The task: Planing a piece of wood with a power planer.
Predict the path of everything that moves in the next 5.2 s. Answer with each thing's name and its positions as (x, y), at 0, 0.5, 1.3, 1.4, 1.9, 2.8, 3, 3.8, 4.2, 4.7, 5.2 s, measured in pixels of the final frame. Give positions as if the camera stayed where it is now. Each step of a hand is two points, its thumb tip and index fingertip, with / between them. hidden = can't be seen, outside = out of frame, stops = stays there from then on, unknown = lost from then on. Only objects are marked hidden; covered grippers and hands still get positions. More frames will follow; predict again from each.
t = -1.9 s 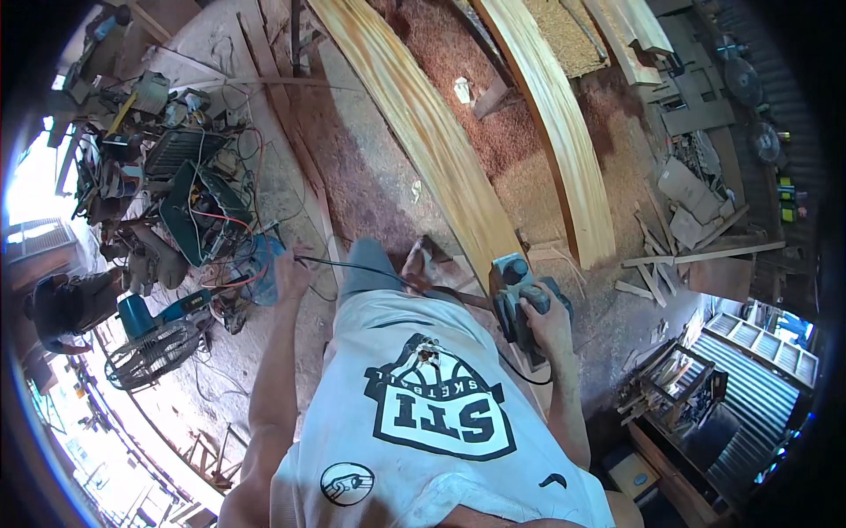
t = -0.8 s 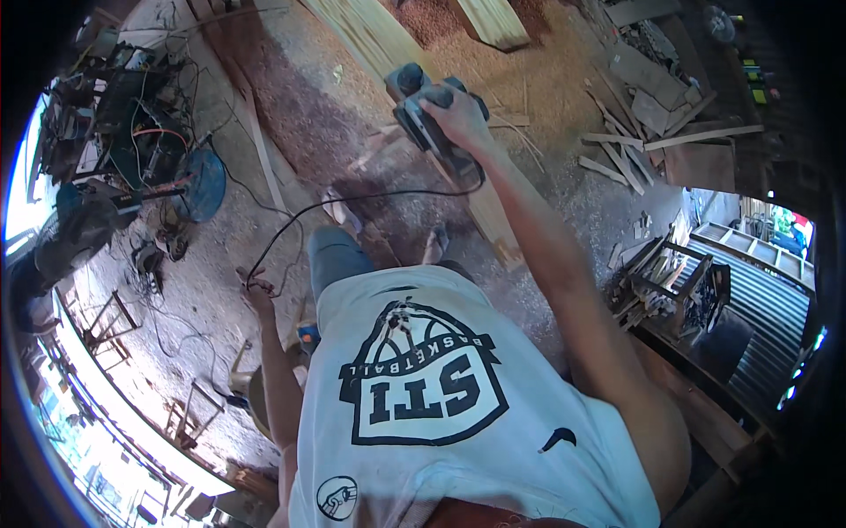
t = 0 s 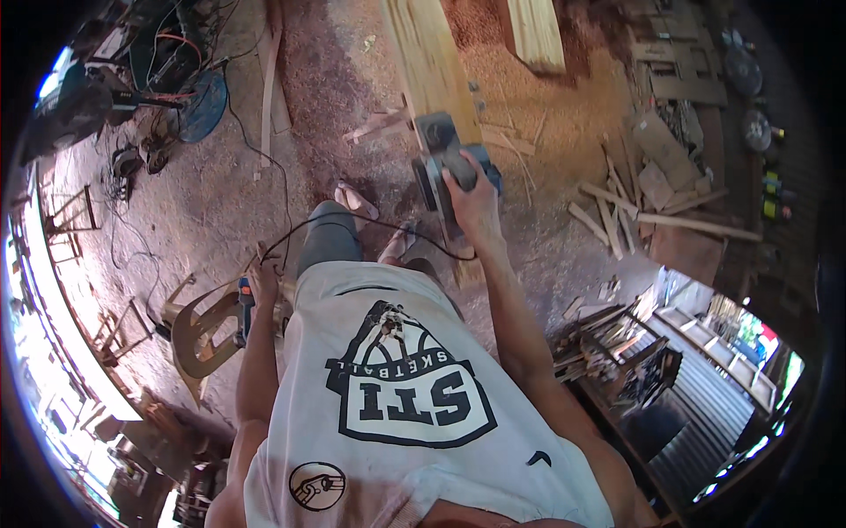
teal electric hand planer: (451, 169) (418, 50) outside outside outside (462, 232) (463, 229) (448, 147) (438, 105) (478, 288) (451, 115)
black planer power cord: (350, 215) (326, 163) (297, 56) (294, 40) (279, 22) (335, 180) (353, 188) (299, 103) (330, 154) (368, 263) (350, 205)
left hand: (266, 259)/(276, 256) (260, 235)/(269, 238) (211, 121)/(229, 132) (206, 109)/(225, 122) (185, 81)/(197, 92) (269, 114)/(264, 127) (280, 135)/(272, 154) (227, 219)/(245, 224) (245, 222)/(262, 229) (282, 274)/(290, 276) (280, 267)/(282, 266)
right hand: (446, 174)/(464, 154) (414, 30)/(431, 24) outside outside outside (450, 246)/(472, 227) (457, 250)/(477, 232) outside (429, 71)/(445, 66) (472, 305)/(488, 284) (444, 109)/(463, 96)

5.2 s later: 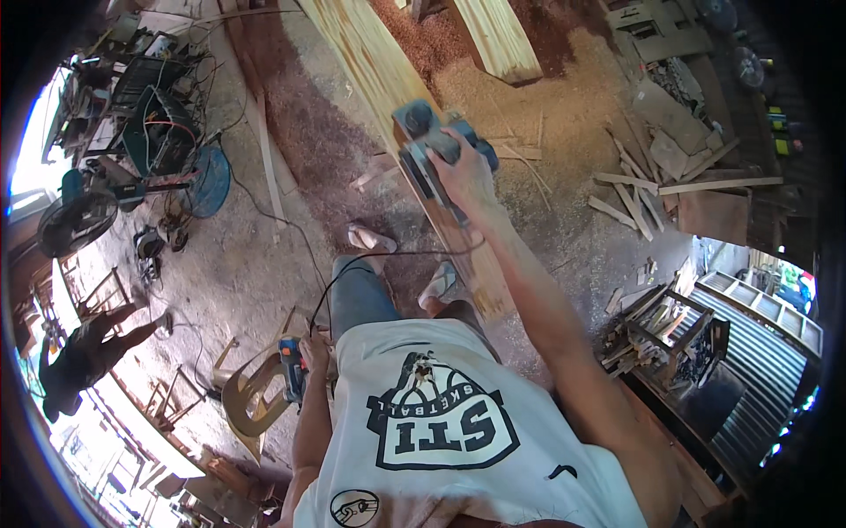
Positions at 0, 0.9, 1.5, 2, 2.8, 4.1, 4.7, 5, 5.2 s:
teal electric hand planer: (440, 156) outside outside outside outside outside outside (254, 10) (238, 59)
black planer power cord: (370, 255) (299, 147) (253, 70) (258, 30) (232, 39) outside (251, 60) (225, 45) (270, 49)
left hand: (316, 328)/(318, 326) (233, 228)/(253, 233) (192, 155)/(206, 159) (195, 93)/(208, 100) (183, 56)/(189, 64) (184, 24)/(190, 37) (193, 0)/outside outside outside
right hand: (431, 152)/(447, 131) outside outside outside outside outside outside outside/(282, 7) (244, 43)/(263, 67)

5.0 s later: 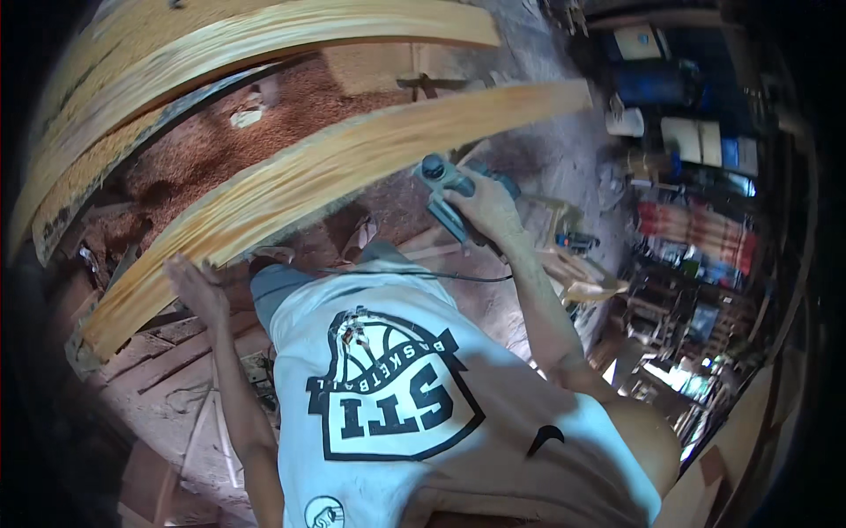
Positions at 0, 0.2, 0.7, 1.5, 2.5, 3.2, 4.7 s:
teal electric hand planer: (463, 198) (509, 208) (524, 158) (533, 112) (500, 95) (379, 126) (96, 319)
black planer power cord: (390, 272) (395, 219) (416, 200) (444, 177) (481, 179) (412, 216) hidden
left hand: (200, 266)/(171, 258) (272, 211)/(243, 191) unknown
right hand: (442, 196)/(453, 172) (509, 199)/(514, 186) (520, 158)/(522, 142) (538, 128)/(522, 110) (507, 103)/(489, 89) (376, 135)/(354, 119) (89, 340)/(90, 320)

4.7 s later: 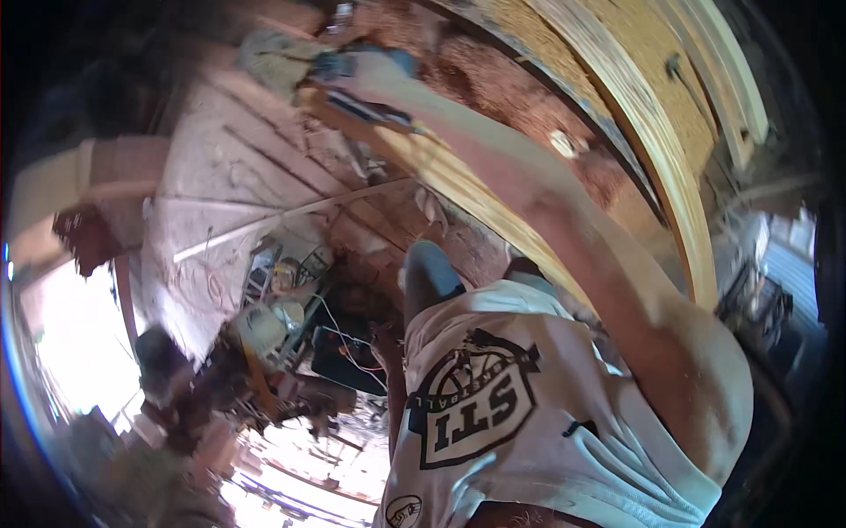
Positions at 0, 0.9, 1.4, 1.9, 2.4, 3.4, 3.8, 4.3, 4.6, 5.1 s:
teal electric hand planer: (364, 87) (619, 405) (596, 456) (637, 432) (678, 424) (671, 414) (652, 427) (611, 445) (586, 447) (590, 449)
black planer power cord: hidden (467, 282) hidden hidden hidden hidden (620, 369) (597, 387) stops
left hand: (386, 323)/(391, 324) (483, 187)/(487, 158) unknown
right hand: (336, 85)/(353, 76) (581, 360)/(598, 351) (575, 428)/(580, 425) (611, 411)/(616, 406) (658, 405)/(660, 399) (675, 391)/(678, 378) (652, 404)/(648, 396) (607, 429)/(598, 425) (585, 432)/(577, 432) (599, 425)/(589, 425)

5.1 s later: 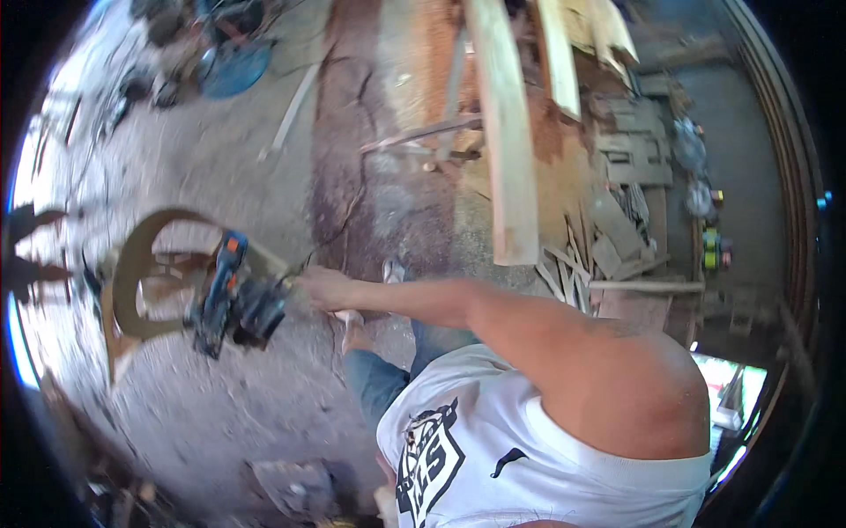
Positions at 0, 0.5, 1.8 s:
long pale wooden plank: (505, 119) (505, 119) (665, 50)
left hand: (384, 439)/(384, 438) (354, 309)/(351, 300) (749, 214)/(734, 173)
right hand: (314, 299)/(298, 277) (500, 244)/(503, 240) (760, 241)/(754, 203)

